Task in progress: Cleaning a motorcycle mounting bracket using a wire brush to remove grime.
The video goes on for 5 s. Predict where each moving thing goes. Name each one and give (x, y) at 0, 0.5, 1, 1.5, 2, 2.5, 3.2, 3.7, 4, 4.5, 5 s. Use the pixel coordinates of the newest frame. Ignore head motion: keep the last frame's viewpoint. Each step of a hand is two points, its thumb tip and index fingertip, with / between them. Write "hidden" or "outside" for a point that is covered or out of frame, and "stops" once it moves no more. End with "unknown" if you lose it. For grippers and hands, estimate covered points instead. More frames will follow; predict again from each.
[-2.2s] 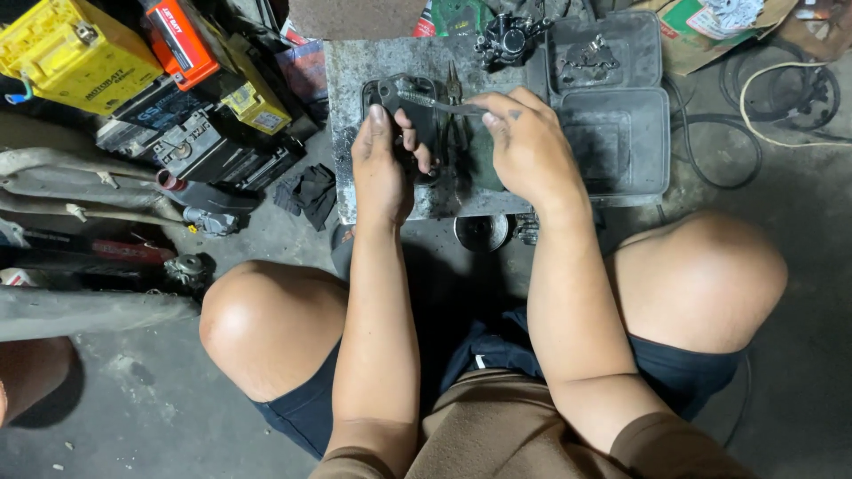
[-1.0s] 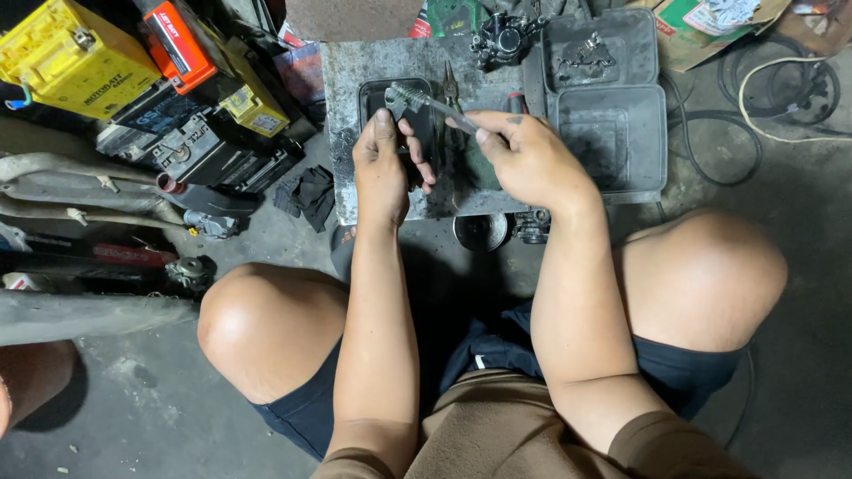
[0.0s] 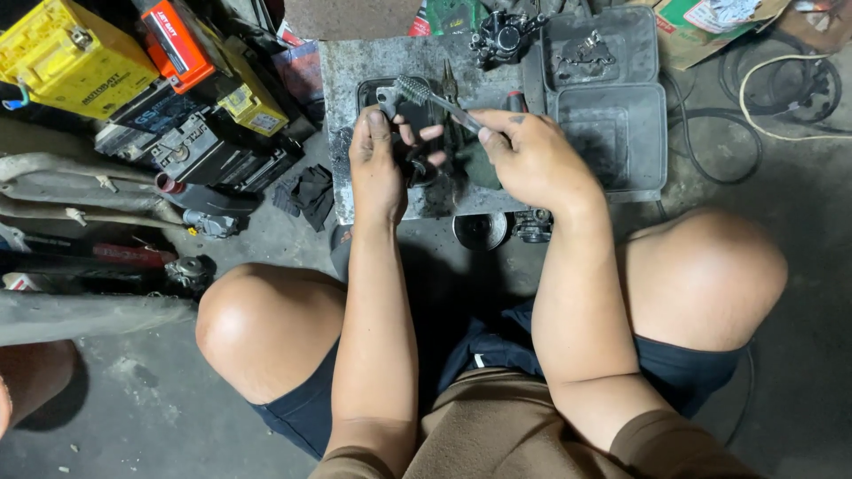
gray toothbrush-style wire brush: (459, 113) (462, 122) (467, 126) (469, 130) (470, 105) (468, 97) (433, 116) (448, 141) (459, 157) (446, 135) (461, 133)
curved metal mounting bracket: (390, 122) (394, 127) (404, 130) (417, 138) (432, 141) (425, 122) (387, 122) (382, 121) (381, 131) (410, 150) (421, 156)
left hand: (366, 115)/(396, 116) (379, 114)/(404, 112) (386, 117)/(410, 116) (429, 127)/(428, 135) (452, 147)/(429, 141) (429, 126)/(405, 121) (371, 115)/(343, 104) (358, 115)/(341, 104) (350, 120)/(339, 101) (379, 114)/(386, 90) (393, 124)/(403, 103)
right hand: (485, 136)/(472, 121) (495, 139)/(475, 126) (504, 144)/(485, 133) (498, 147)/(481, 133) (496, 144)/(489, 138) (478, 134)/(476, 126) (448, 143)/(444, 138) (477, 153)/(468, 157) (489, 164)/(478, 168) (474, 147)/(468, 142) (488, 144)/(477, 143)

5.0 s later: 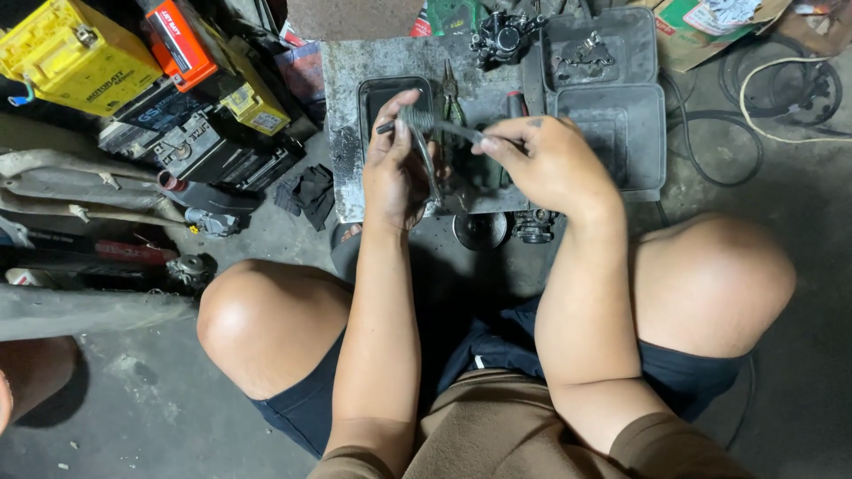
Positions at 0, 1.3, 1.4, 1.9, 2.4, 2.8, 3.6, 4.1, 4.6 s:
gray toothbrush-style wire brush: (463, 132) (431, 151) (434, 152) (428, 158) (417, 163) (452, 149) (464, 118) (436, 155) (429, 144)
curved metal mounting bracket: (423, 154) (400, 147) (401, 148) (398, 151) (401, 151) (390, 150) (390, 150) (404, 151) (414, 151)
left hand: (396, 122)/(406, 101) (348, 119)/(357, 107) (351, 118)/(359, 108) (339, 119)/(354, 110) (340, 119)/(355, 114) (332, 121)/(336, 120) (329, 123)/(334, 127) (343, 118)/(353, 124) (355, 117)/(371, 118)
right hand: (490, 142)/(479, 141) (459, 166)/(455, 164) (457, 165)/(456, 160) (452, 166)/(441, 174) (441, 164)/(432, 173) (476, 161)/(470, 163) (486, 133)/(481, 136) (459, 166)/(455, 163) (457, 150)/(454, 140)

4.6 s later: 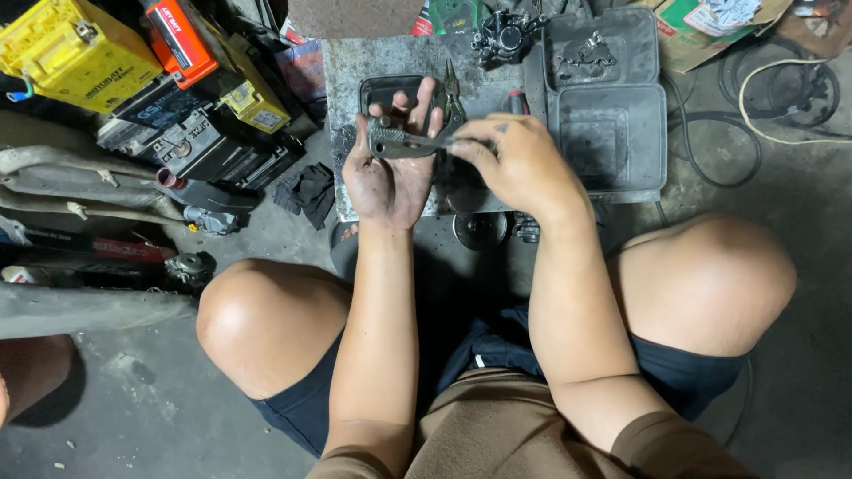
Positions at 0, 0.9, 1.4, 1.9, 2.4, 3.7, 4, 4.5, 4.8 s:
gray toothbrush-style wire brush: (431, 142) (440, 133) (460, 137) (466, 143) (459, 129) (476, 89) (467, 97) (461, 120) (475, 118)
curved metal mounting bracket: (415, 149) (414, 159) (393, 141) (389, 136) (392, 133) (404, 122) (387, 120) stops
left hand: (356, 114)/(372, 115) (361, 116)/(386, 104) (367, 110)/(398, 114) (355, 113)/(390, 106) (361, 114)/(392, 104) (397, 110)/(416, 100) (374, 112)/(398, 113) stops
right hand: (459, 148)/(456, 138) (462, 139)/(455, 159) (490, 144)/(478, 154) (496, 145)/(487, 146) (485, 135)/(476, 141) (454, 114)/(454, 136) (482, 107)/(483, 141) (479, 127)/(477, 127) (495, 119)/(502, 115)

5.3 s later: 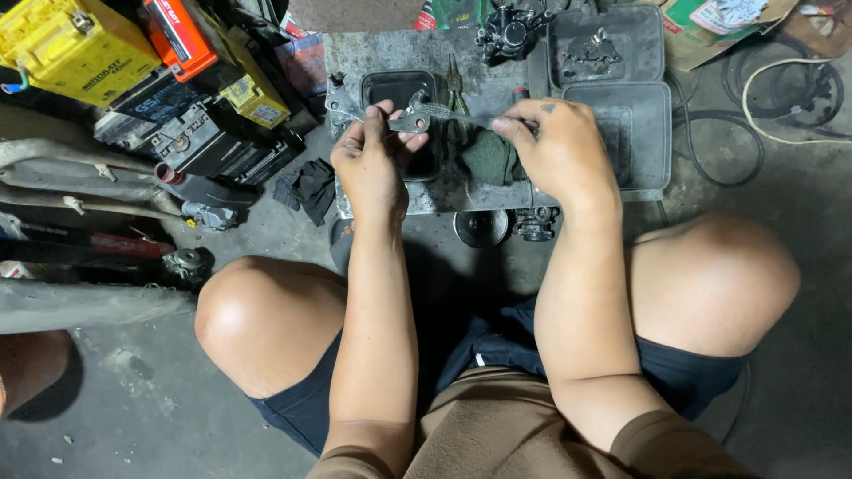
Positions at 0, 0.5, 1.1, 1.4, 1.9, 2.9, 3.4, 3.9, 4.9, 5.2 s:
gray toothbrush-style wire brush: (479, 121) (491, 116) (478, 143) (482, 163) (486, 111) (478, 107) (500, 92) (500, 111) (496, 127) (492, 134)
curved metal mounting bracket: (381, 122) (381, 116) (420, 123) (432, 136) (445, 133) (434, 127) (421, 117) (419, 126) (428, 136) (428, 137)
left hand: (368, 111)/(388, 107) (376, 107)/(395, 97) (414, 114)/(428, 113) (429, 125)/(439, 126) (461, 147)/(451, 126) (440, 135)/(447, 122) (422, 125)/(434, 118) (414, 126)/(428, 125) (425, 138)/(437, 144) (426, 140)/(438, 146)
right hand: (502, 119)/(499, 125) (516, 120)/(506, 130) (504, 145)/(503, 142) (508, 163)/(506, 160) (505, 115)/(507, 118) (502, 118)/(503, 117) (522, 107)/(514, 117) (524, 110)/(513, 126) (518, 125)/(515, 128) (516, 133)/(512, 138)

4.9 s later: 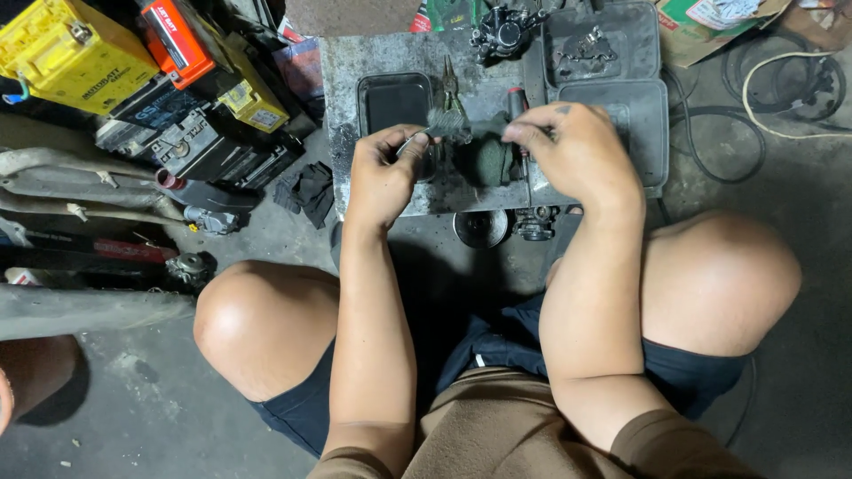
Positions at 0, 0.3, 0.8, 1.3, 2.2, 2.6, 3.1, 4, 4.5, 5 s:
gray toothbrush-style wire brush: (491, 126) (488, 134) (491, 130) (482, 111) (481, 128) (452, 122) (428, 118) (460, 173) (455, 167) (450, 160)
curved metal mounting bracket: (423, 137) (424, 138) (421, 134) (408, 118) (380, 109) (393, 119) (382, 119) (400, 115) (387, 112) (375, 108)
left hand: (421, 139)/(433, 144) (422, 141)/(434, 146) (417, 137)/(429, 144) (401, 119)/(415, 130) (366, 109)/(383, 116) (354, 102)/(397, 112) (328, 108)/(391, 102) (393, 115)/(404, 108) (380, 113)/(390, 100) (362, 107)/(373, 93)
right hand: (513, 124)/(511, 128) (511, 132)/(508, 138) (514, 126)/(512, 135) (508, 115)/(501, 140) (510, 132)/(504, 148) (473, 123)/(469, 129) (446, 127)/(444, 134) (482, 171)/(474, 178) (480, 168)/(474, 173) (478, 161)/(470, 169)

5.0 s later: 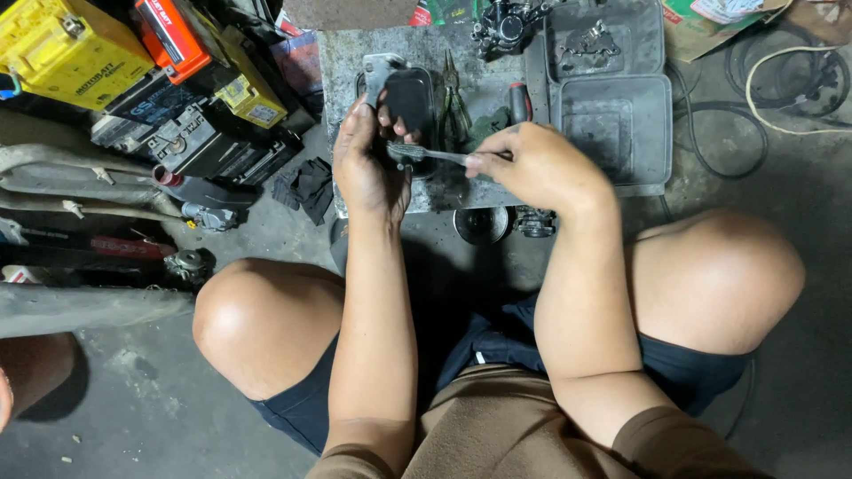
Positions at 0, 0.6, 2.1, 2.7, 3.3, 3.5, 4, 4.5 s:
gray toothbrush-style wire brush: (450, 157) (436, 157) (427, 149) (431, 167) (468, 145) (464, 149) (449, 129) (460, 113)
curved metal mounting bracket: (374, 104) (358, 110) (362, 122) (353, 127) (373, 120) (373, 119) (402, 118) (400, 112)
left hand: (360, 103)/(372, 89) (342, 112)/(346, 85) (296, 143)/(343, 87) (285, 150)/(331, 104) (302, 134)/(365, 85) (302, 134)/(363, 85) (331, 126)/(401, 91) (399, 116)/(399, 98)
right hand: (478, 158)/(470, 166) (461, 159)/(463, 157) (449, 155)/(449, 161) (456, 170)/(455, 175) (494, 152)/(491, 161) (493, 158)/(487, 166) (475, 134)/(475, 130) (483, 123)/(484, 118)

